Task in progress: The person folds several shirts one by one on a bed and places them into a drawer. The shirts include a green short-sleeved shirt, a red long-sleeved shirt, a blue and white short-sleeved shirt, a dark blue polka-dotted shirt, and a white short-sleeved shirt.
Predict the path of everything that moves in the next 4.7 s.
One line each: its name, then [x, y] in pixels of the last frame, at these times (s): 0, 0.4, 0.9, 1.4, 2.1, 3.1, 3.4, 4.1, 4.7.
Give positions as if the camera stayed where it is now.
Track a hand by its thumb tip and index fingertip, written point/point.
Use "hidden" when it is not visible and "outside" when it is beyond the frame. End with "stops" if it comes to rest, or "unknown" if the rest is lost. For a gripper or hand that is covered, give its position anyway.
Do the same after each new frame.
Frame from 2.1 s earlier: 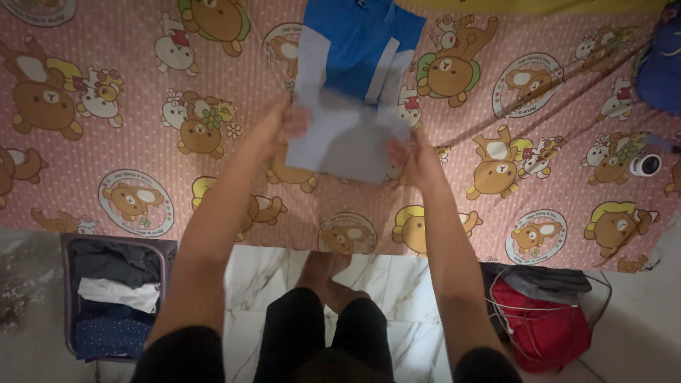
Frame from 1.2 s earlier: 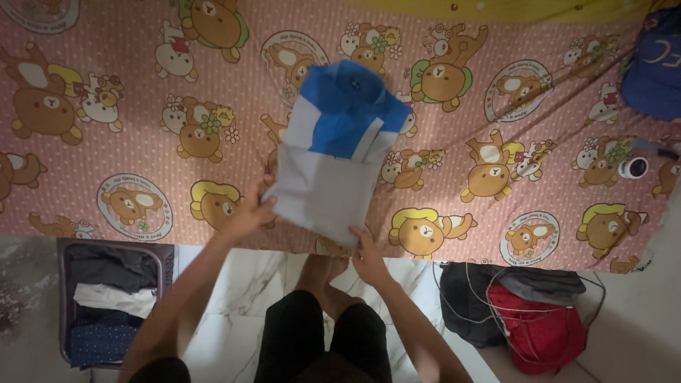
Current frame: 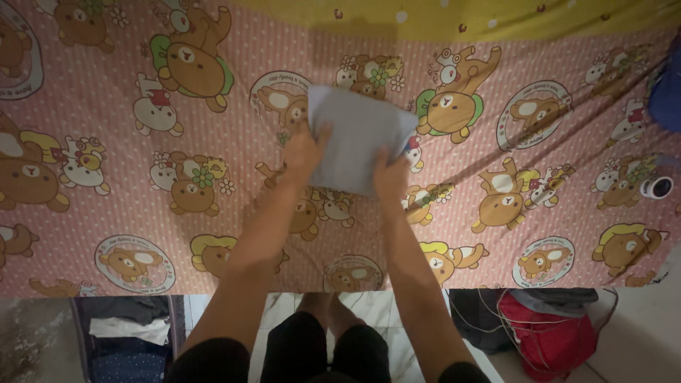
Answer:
blue and white short-sleeved shirt: [355, 140] [345, 169] [324, 212] [292, 256] outside hidden outside outside outside
left hand: [327, 124]/[303, 114] [317, 167]/[320, 163] [289, 213]/[298, 211] [230, 298]/[246, 269] outside unknown
right hand: [382, 151]/[403, 150] [382, 169]/[382, 164] [355, 204]/[352, 203] [343, 260]/[335, 244] outside unknown

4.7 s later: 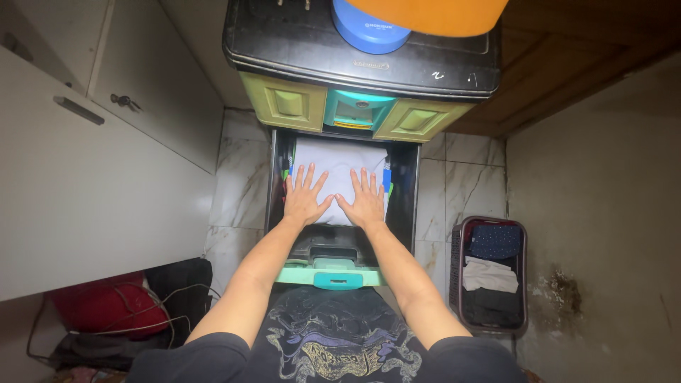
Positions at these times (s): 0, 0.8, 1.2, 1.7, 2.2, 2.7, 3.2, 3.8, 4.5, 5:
dark blue polka-dotted shirt: [495, 240] [495, 240] [495, 240] [495, 240] [495, 240] [495, 240] [495, 240] [494, 237] [575, 286] [648, 351]
left hand: [332, 198]/[325, 172] [374, 213]/[381, 183] [446, 305]/[469, 284] [519, 359]/[539, 341] [546, 318]/[556, 302] [509, 271]/[510, 261] [470, 246]/[472, 240] [471, 238]/[471, 236] [577, 286]/[585, 276] [640, 377]/[655, 360]
right hand: [337, 197]/[353, 170] [408, 230]/[431, 203] [464, 342]/[495, 333] outside [550, 336]/[569, 334] [501, 273]/[505, 270] [457, 239]/[463, 234] [478, 251]/[479, 250] [586, 315]/[601, 312] [670, 382]/[669, 375]

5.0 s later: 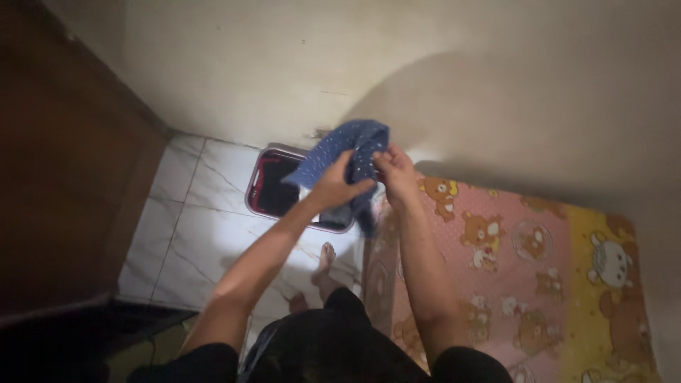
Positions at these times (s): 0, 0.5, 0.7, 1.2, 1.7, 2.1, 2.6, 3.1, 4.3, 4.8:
dark blue polka-dotted shirt: [349, 157] [409, 196] [434, 224] [540, 287] [615, 357] outside outside outside outside outside
left hand: [368, 179]/[358, 153] [422, 166]/[410, 155] [465, 175]/[451, 162] [549, 251]/[579, 221] [647, 284]/[672, 276] outside outside outside [447, 330]/[455, 310] [453, 326]/[448, 315]
right hand: [375, 152]/[372, 145] [412, 226]/[425, 212] [471, 242]/[462, 244] [614, 334]/[624, 325] outside outside outside outside outside outside

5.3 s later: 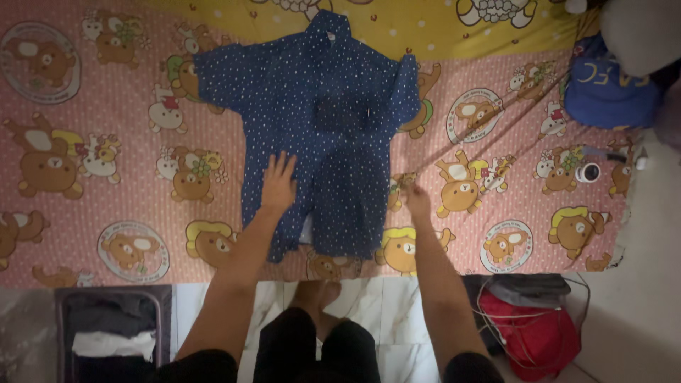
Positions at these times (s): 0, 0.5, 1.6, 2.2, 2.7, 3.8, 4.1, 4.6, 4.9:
dark blue polka-dotted shirt: [317, 138] [326, 148] [303, 146] [304, 133] [315, 149] [331, 157] [326, 151] stops
left hand: [293, 181]/[292, 156] [310, 181]/[298, 141] [305, 181]/[292, 143] [301, 165]/[291, 127] [248, 126]/[245, 123] [301, 197]/[279, 182] [268, 228]/[259, 217] [294, 227]/[280, 226] [299, 246]/[288, 231]
right hand: [407, 180]/[403, 182] [407, 108]/[412, 104] [310, 120]/[317, 101] [328, 246]/[331, 224] [385, 165]/[396, 132] [382, 174]/[393, 143] [373, 181]/[378, 180] [351, 236]/[357, 226] [351, 258]/[357, 238]

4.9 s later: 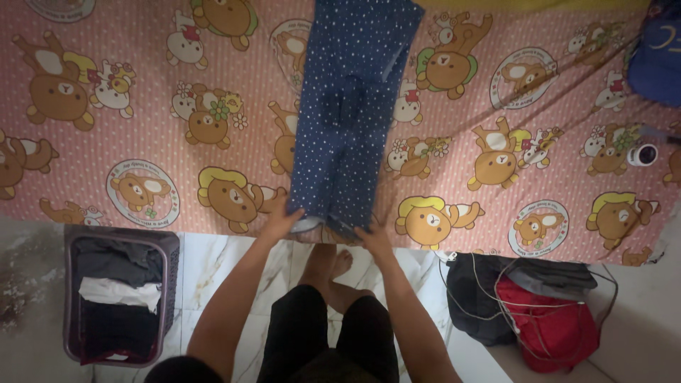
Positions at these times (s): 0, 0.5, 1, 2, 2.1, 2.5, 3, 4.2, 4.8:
dark blue polka-dotted shirt: [349, 112] [375, 72] [375, 99] [376, 58] [377, 60] [380, 62] [375, 78] [317, 144] [89, 271]
left hand: [305, 207]/[296, 190] [309, 59]/[325, 70] [323, 161]/[316, 152] [348, 40]/[322, 29] [341, 48]/[330, 49] [343, 46]/[335, 49] [333, 62]/[326, 71] [261, 156]/[260, 138] outside
right hand: [356, 229]/[365, 211] [451, 98]/[436, 97] [400, 174]/[412, 162] [408, 55]/[419, 55] [411, 65]/[421, 62] [418, 49]/[430, 49] [418, 69]/[423, 76] [357, 147]/[352, 137] [219, 199]/[201, 159]

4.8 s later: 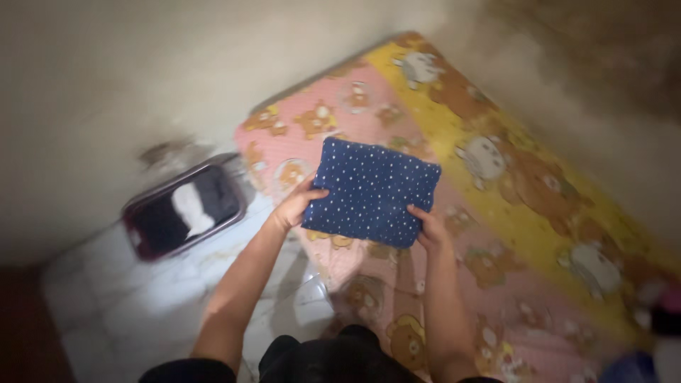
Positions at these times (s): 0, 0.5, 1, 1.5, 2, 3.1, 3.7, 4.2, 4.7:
dark blue polka-dotted shirt: [371, 193] [175, 210] outside outside outside outside stops
left hand: [326, 195]/[333, 172] [115, 254]/[108, 233] outside outside outside outside [111, 297]/[86, 281] [120, 242]/[102, 227] [108, 213]/[92, 201]
right hand: [410, 209]/[412, 193] [221, 195]/[218, 172] [2, 343]/outside outside outside outside [128, 289]/[129, 243] [146, 228]/[150, 193] [132, 204]/[125, 177]

